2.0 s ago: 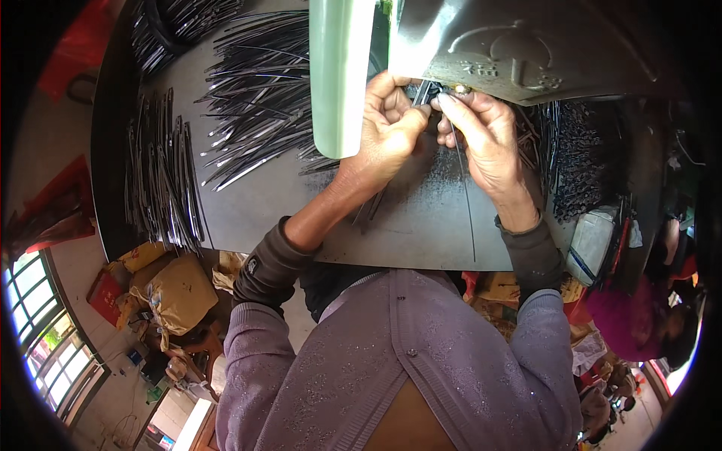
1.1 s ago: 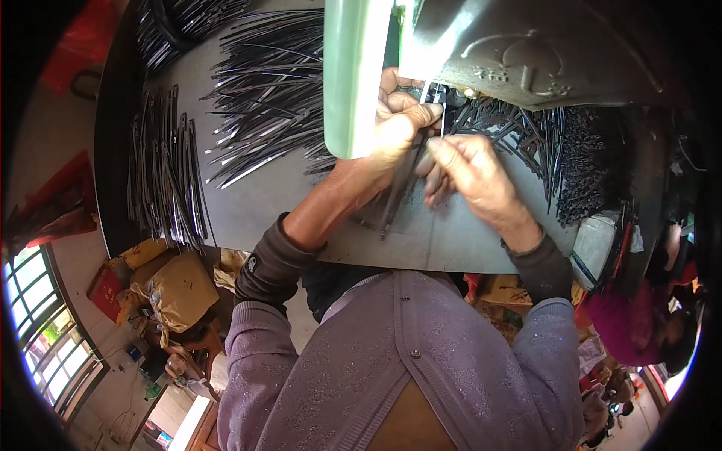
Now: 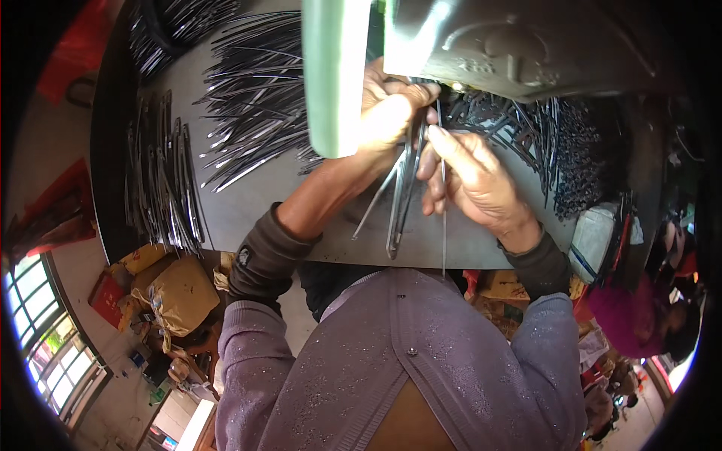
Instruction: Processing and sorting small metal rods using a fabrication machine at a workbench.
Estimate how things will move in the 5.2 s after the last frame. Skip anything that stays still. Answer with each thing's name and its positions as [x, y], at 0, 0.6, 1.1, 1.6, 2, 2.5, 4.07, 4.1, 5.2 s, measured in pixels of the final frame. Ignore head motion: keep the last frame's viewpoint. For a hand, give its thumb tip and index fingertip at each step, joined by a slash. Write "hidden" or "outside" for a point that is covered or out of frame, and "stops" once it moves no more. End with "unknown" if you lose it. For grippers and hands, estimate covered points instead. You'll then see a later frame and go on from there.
folded metal umbrella rib assembly: [406, 171] [191, 174] hidden hidden hidden hidden hidden hidden hidden
thin black wire rod: [443, 186] [206, 178] hidden hidden hidden hidden hidden hidden hidden
long dark metal rib: hidden hidden [337, 186] [349, 189] [365, 214] [372, 218] [371, 140] [371, 140] [372, 119]
short black metal link: hidden [458, 146] [478, 177] [426, 185] [422, 174] [389, 148] [429, 121] [429, 121] [438, 100]
left hand: [434, 89]/[420, 73] [198, 131]/[184, 118] [357, 185]/[355, 175] [363, 194]/[353, 187] [368, 236]/[389, 213] [368, 242]/[384, 217] [400, 125]/[409, 103] [399, 125]/[409, 102] [395, 101]/[413, 83]
right hand: [436, 135]/[427, 174] [474, 160]/[480, 154] [476, 178]/[480, 171] [433, 191]/[429, 179] [430, 182]/[426, 170] [383, 152]/[386, 141] [422, 133]/[419, 132] [421, 132]/[418, 132] [436, 94]/[423, 97]

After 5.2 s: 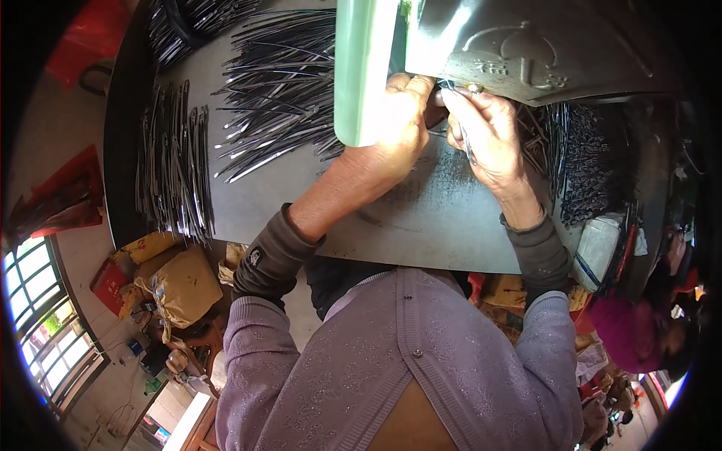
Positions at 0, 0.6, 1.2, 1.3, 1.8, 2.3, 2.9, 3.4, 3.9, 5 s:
short black metal link: [453, 104] [455, 106] [413, 189] [425, 196] [432, 202] [452, 200] [465, 208] [440, 133] [442, 114] [453, 103]
short black metal link: [467, 144] [473, 139] [466, 172] [464, 177] [457, 204] [474, 215] [467, 171] [459, 134] [462, 117] [465, 123]
long hinged metal umbrella rib: hidden hidden hidden hidden [312, 128] [364, 195] [377, 189] [363, 153] [366, 149] [386, 131]
left hand: [412, 102]/[430, 85] [418, 119]/[430, 86] [311, 117]/[308, 107] [311, 109]/[305, 102] [350, 119]/[359, 105] [380, 142]/[386, 115] [400, 133]/[401, 131] [413, 129]/[413, 127] [423, 123]/[423, 108] [437, 83]/[440, 90]
right hand: [451, 98]/[439, 99] [456, 97]/[447, 98] [417, 161]/[402, 169] [432, 166]/[416, 175] [439, 174]/[423, 182] [468, 191]/[453, 185] [477, 215]/[478, 209] [450, 154]/[448, 163] [449, 135]/[452, 145] [453, 111]/[448, 120]

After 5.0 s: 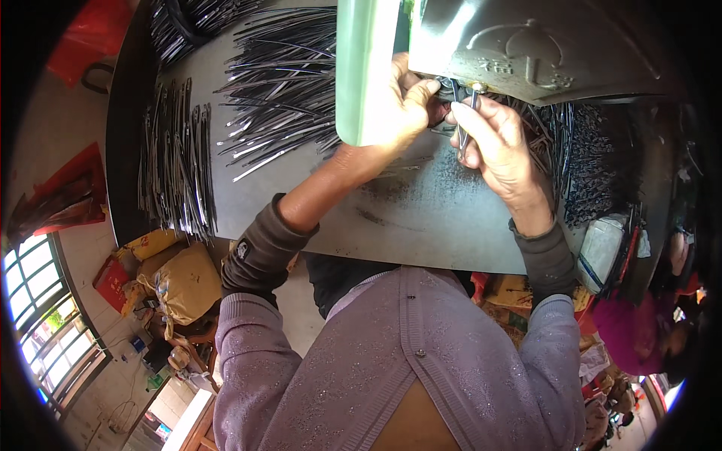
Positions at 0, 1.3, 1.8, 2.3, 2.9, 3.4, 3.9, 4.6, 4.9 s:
short black metal link: [457, 101] [453, 107] [454, 106] [443, 115] hidden hidden hidden hidden hidden
short black metal link: [469, 122] [472, 119] [473, 117] [481, 146] [420, 132] hidden hidden hidden hidden
long hinged metal umbrella rib: [389, 130] [433, 157] [430, 159] [425, 165] [384, 143] [421, 105] [434, 78] stops
left hand: [440, 81]/[444, 88] [445, 78]/[437, 82] [447, 80]/[435, 85] [442, 146]/[437, 161] [381, 140]/[386, 156] [353, 102]/[368, 106] [375, 80]/[389, 80] [387, 78]/[398, 79] [383, 79]/[394, 81]
right hand: [457, 109]/[452, 118] [452, 122]/[444, 130] [453, 122]/[443, 132] [477, 140]/[460, 147] [455, 112]/[428, 108] [532, 102]/[497, 96] [529, 88]/[489, 82] [525, 90]/[493, 79] [528, 94]/[496, 80]

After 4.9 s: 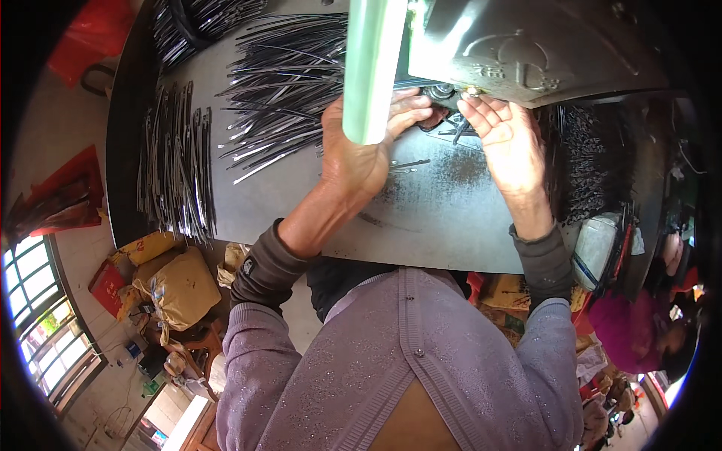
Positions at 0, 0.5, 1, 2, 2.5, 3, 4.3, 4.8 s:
long hinged metal umbrella rib: [431, 83] [436, 83] [478, 174] [401, 176] [402, 173] [405, 167] [405, 166] [423, 165]
thin black wire rod: hidden hidden hidden [466, 190] [470, 188] [472, 184] [467, 171] [453, 180]
left hand: [380, 85]/[391, 87] [385, 84]/[400, 81] [422, 127]/[436, 126] [430, 128]/[424, 125] [432, 124]/[429, 102] [434, 117]/[435, 94] [436, 103]/[439, 90] [449, 97]/[448, 91]
right hand: [520, 98]/[489, 85] [523, 106]/[485, 97] [588, 169]/[588, 159] [444, 128]/[442, 128] [446, 117]/[441, 121] [451, 111]/[445, 111] [454, 116]/[442, 138] [448, 126]/[442, 153]

